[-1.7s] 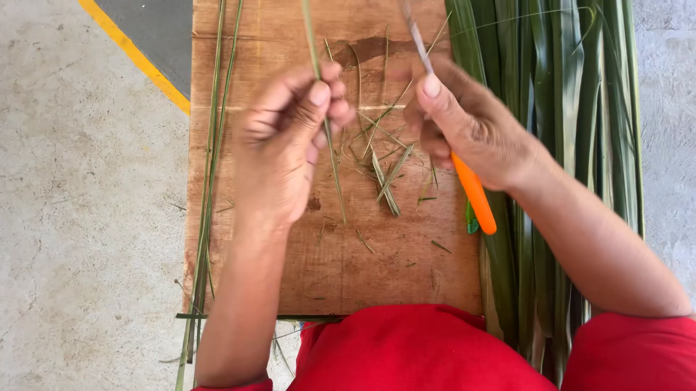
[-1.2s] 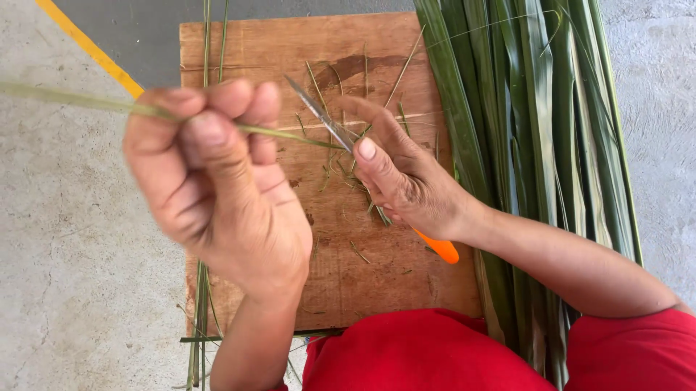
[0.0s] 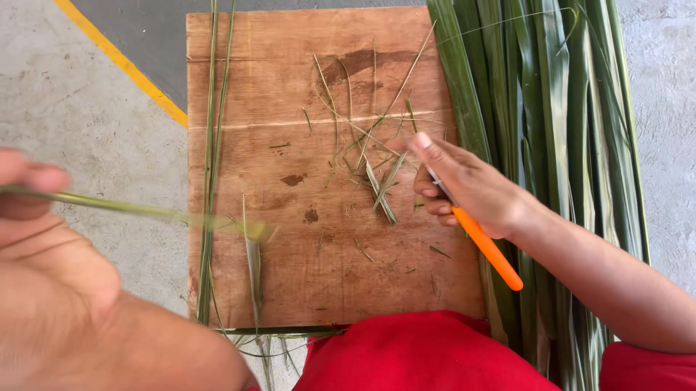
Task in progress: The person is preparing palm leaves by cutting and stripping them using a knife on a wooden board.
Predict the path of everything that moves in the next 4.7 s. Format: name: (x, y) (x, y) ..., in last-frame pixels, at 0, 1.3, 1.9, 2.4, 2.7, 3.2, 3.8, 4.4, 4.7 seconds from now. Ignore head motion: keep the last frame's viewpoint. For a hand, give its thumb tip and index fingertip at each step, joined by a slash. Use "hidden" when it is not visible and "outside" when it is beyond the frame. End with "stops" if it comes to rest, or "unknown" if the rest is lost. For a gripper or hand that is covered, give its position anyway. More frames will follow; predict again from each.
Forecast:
orange-handled knife: (457, 212) (513, 206) (558, 186) (529, 197) (539, 194) (535, 192) (533, 194) (483, 79) (488, 85)
thin palm midrib: (98, 203) (196, 209) hidden hidden hidden hidden hidden hidden hidden
long green palm leaf: (472, 130) (472, 130) (472, 130) (474, 142) (477, 130) (467, 121) (493, 134) (409, 91) (340, 87)
left hand: outside/(20, 156) (205, 239)/(183, 234) (243, 198)/(228, 187) (489, 170)/(453, 169) (489, 161)/(453, 153) (462, 155)/(450, 162) (472, 134)/(484, 129) (396, 69)/(409, 77) outside
right hand: (420, 137)/(398, 142) (526, 144)/(457, 162) (545, 154)/(507, 148) (498, 165)/(493, 147) (512, 156)/(492, 155) (510, 157)/(485, 151) (493, 171)/(495, 168) (446, 27)/(433, 32) (454, 36)/(430, 34)

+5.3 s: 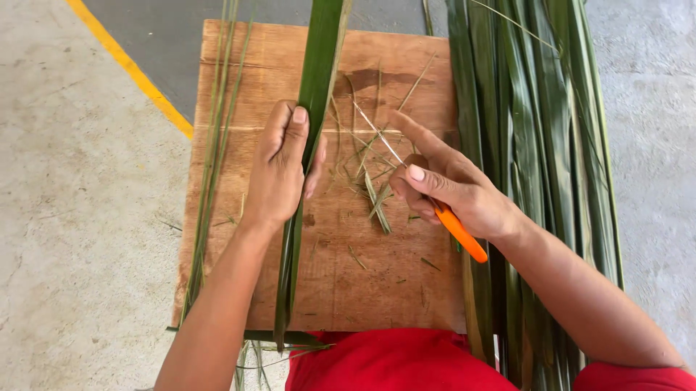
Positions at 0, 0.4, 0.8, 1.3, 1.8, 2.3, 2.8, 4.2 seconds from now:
orange-handled knife: (421, 187) (400, 202) (392, 223) (385, 220) (380, 225) (392, 195) (400, 198) (398, 161)
long green palm leaf: (311, 119) (361, 141) (377, 145) (376, 148) (388, 149) (385, 148) (379, 151) (383, 141)
left hand: (302, 112)/(315, 135) (345, 186)/(353, 188) (353, 209)/(359, 202) (342, 216)/(356, 222) (338, 233)/(356, 243) (329, 263)/(342, 282) (329, 253)/(336, 243) (342, 209)/(354, 185)
right hand: (417, 162)/(394, 116) (390, 191)/(361, 156) (380, 219)/(356, 196) (374, 233)/(358, 215) (363, 248)/(355, 188) (379, 199)/(445, 104) (386, 209)/(366, 166) (385, 179)/(361, 116)

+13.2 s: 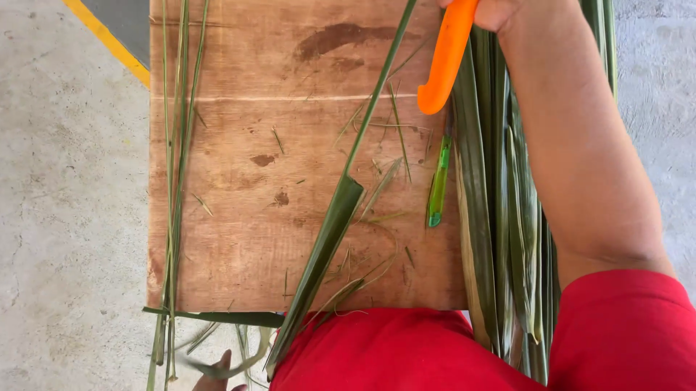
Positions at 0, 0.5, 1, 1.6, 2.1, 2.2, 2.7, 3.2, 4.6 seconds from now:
long green palm leaf: hidden hidden (375, 103) (372, 100) (390, 97) (388, 96) (375, 96) (386, 96) (383, 104)

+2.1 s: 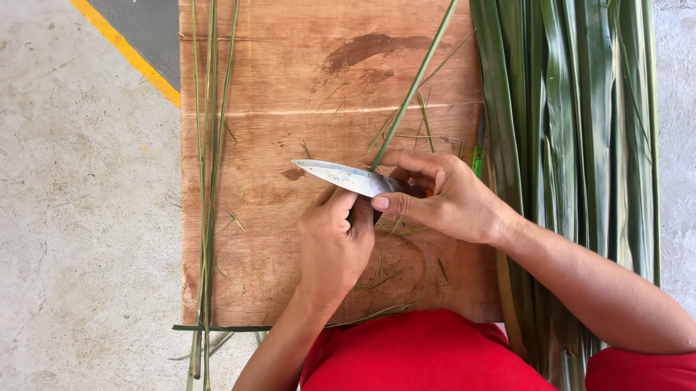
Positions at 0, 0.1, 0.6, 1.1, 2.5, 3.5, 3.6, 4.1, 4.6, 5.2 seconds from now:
orange-handled knife: (394, 188) (392, 187) (392, 179) (389, 182) (391, 193) (401, 190) (400, 188) (399, 188) (412, 164) (424, 128)
long green palm leaf: (396, 125) (394, 123) (379, 123) (391, 122) (389, 131) (386, 131) (387, 127) (398, 128) (392, 129) (393, 122)
left hand: (367, 192)/(372, 185) (367, 195)/(371, 185) (365, 196)/(367, 187) (363, 195)/(358, 180) (361, 202)/(361, 196) (367, 200)/(375, 195) (367, 197)/(370, 189) (373, 200)/(366, 183) (374, 207)/(371, 181) (363, 225)/(356, 199)
right hand: (376, 204)/(369, 173) (372, 204)/(369, 170) (373, 203)/(372, 161) (368, 200)/(376, 173) (370, 217)/(369, 185) (373, 210)/(378, 170) (369, 205)/(376, 166) (371, 211)/(374, 173) (390, 186)/(395, 147) (398, 151)/(406, 107)

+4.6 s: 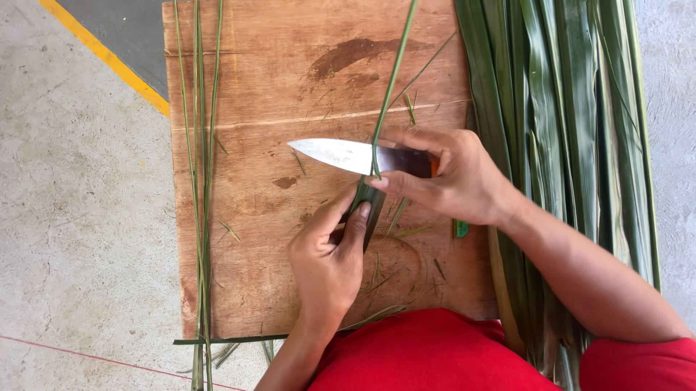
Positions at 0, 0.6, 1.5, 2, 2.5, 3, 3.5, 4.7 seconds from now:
orange-handled knife: (400, 162) (410, 126) (419, 91) (406, 149) (433, 79) (437, 67) (425, 125) (448, 32)
long green palm leaf: (378, 128) (379, 121) (374, 105) (365, 111) (390, 103) (387, 103) (384, 91) (393, 99)
left hand: (365, 207)/(360, 180) (354, 225)/(345, 199) (341, 238)/(329, 199) (355, 184)/(360, 156) (356, 242)/(356, 218) (341, 288)/(345, 265) (372, 153)/(376, 121) (336, 283)/(338, 258)
right hand: (379, 185)/(383, 146) (385, 149)/(391, 105) (409, 112)/(402, 55) (379, 173)/(373, 108) (416, 101)/(413, 45) (423, 78)/(419, 15) (407, 140)/(399, 81) (431, 46)/outside

